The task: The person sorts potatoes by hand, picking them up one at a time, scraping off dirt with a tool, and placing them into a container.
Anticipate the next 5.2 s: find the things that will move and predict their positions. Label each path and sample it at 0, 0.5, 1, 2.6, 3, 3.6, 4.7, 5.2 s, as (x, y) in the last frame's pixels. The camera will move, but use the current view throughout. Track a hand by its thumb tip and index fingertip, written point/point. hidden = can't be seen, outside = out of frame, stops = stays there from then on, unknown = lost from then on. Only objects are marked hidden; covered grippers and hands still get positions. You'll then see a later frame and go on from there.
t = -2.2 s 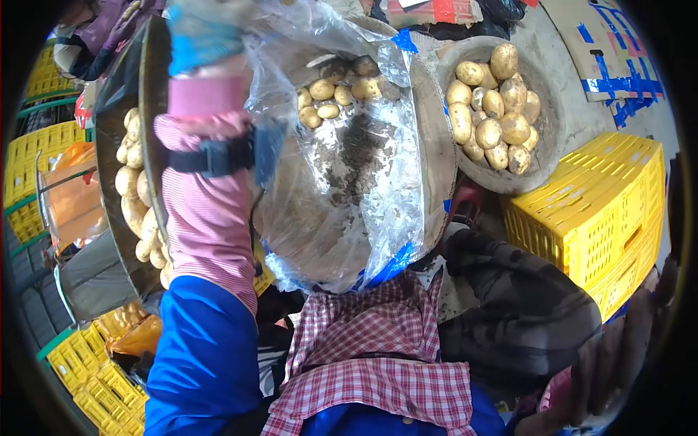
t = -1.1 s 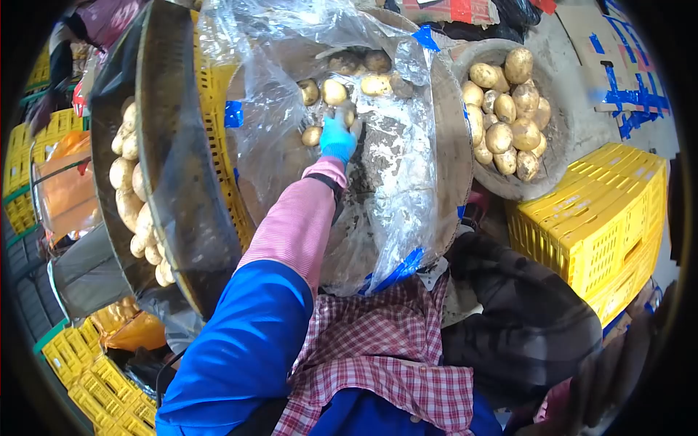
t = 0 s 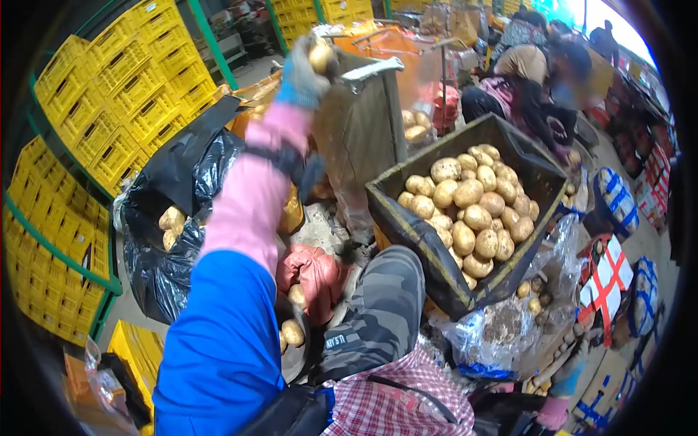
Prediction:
small round potato: (499, 290) (499, 290) (494, 283) (367, 37) hidden hidden hidden hidden
muddy scraping knife: (581, 373) (589, 362) hidden hidden (588, 366) hidden (569, 355) (583, 366)
left hand: (315, 41)/(327, 41) (576, 185)/(584, 178) (494, 297)/(497, 286) (378, 31)/(375, 26) (557, 308)/(561, 306) (540, 325)/(543, 316) (571, 200)/(574, 189) (534, 294)/(539, 281)
right hand: (587, 333)/(579, 325) (617, 335)/(607, 324) (621, 383)/(612, 370) (576, 323)/(569, 311) (615, 342)/(610, 327) (609, 391)/(603, 377) (592, 329)/(588, 315) (622, 378)/(618, 359)

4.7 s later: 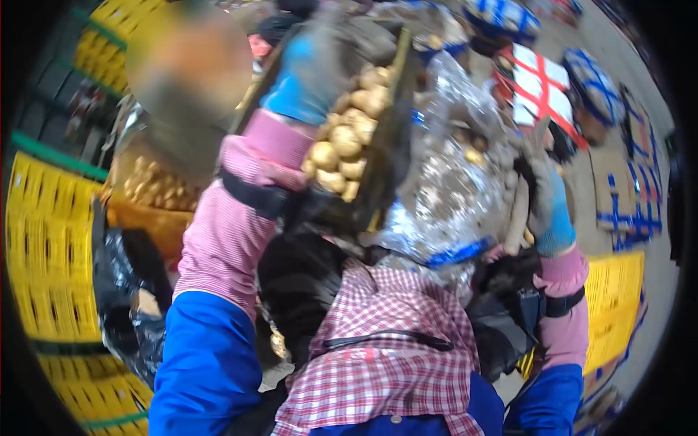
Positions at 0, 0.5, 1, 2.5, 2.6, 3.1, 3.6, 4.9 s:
pale dirt-flecked potato: (439, 138) (439, 138) (439, 138) (439, 138) (437, 136) (451, 134) (465, 178) hidden
muddy scraping knife: (521, 202) (556, 203) (586, 203) hidden hidden (581, 200) hidden (562, 191)
left hand: (352, 36)/(358, 23) (465, 146)/(461, 132) (468, 136)/(472, 135) (440, 155)/(432, 146) (439, 148)/(427, 137) (436, 132)/(440, 132) (434, 168)/(449, 160) (442, 99)/(442, 77)
right hand: (532, 154)/(516, 140) (629, 190)/(606, 168) (610, 177)/(589, 170) (606, 209)/(587, 190) (617, 245)/(601, 219) (599, 174)/(574, 169) (483, 217)/(486, 185) (590, 146)/(570, 129)

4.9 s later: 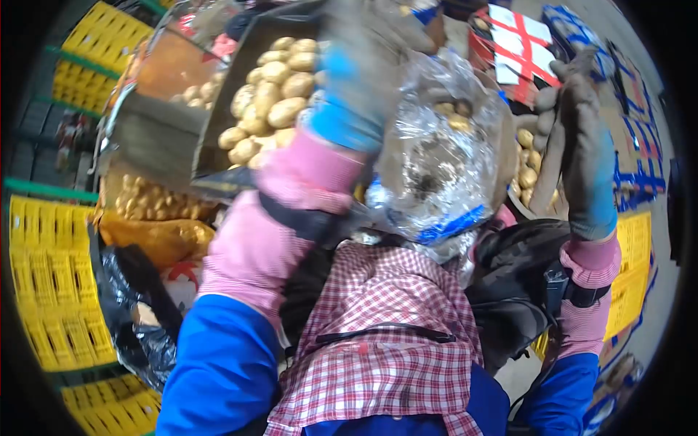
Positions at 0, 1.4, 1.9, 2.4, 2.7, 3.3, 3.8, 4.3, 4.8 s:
brown mud-covered potato: (462, 108) (468, 118) (420, 168) (424, 174) (423, 180) (485, 201) (533, 150) (533, 150) hidden
large oval yellow potato: (459, 122) hidden hidden hidden hidden hidden hidden (467, 147) (463, 126)
muddy scraping knife: (553, 147) (530, 158) (458, 216) (461, 214) (461, 212) (492, 242) (575, 221) (573, 201) (530, 212)
left hand: (393, 59)/(387, 36) (446, 113)/(461, 104) (420, 213)/(398, 129) (431, 207)/(418, 147) (430, 203)/(431, 170) (458, 186)/(453, 165) (464, 162)/(462, 166) (467, 158)/(463, 140) (452, 119)/(460, 124)
right hand: (580, 90)/(552, 74) (531, 135)/(523, 132) (452, 175)/(445, 152) (452, 186)/(455, 152) (450, 203)/(453, 167) (505, 208)/(492, 198) (602, 199)/(590, 177) (592, 171)/(577, 171) (533, 182)/(523, 176)

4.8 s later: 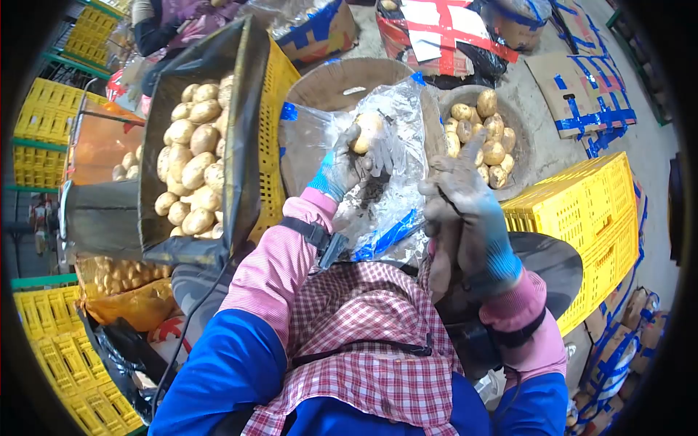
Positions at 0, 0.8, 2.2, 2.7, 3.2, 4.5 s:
large oval yellow potato: (368, 132) (286, 218) (296, 234) (173, 236) hidden hidden
muddy scraping knife: (450, 223) (352, 205) (347, 251) (409, 214) (499, 152) (510, 168)
left hand: (355, 128)/(369, 128) (254, 238)/(282, 188) (319, 273)/(273, 209) (223, 245)/(212, 213) (358, 134)/(345, 129) (343, 149)/(340, 143)
right hand: (446, 188)/(435, 181) (359, 224)/(342, 198) (317, 260)/(319, 195) (374, 215)/(368, 159) (478, 152)/(475, 118) (509, 159)/(496, 120)

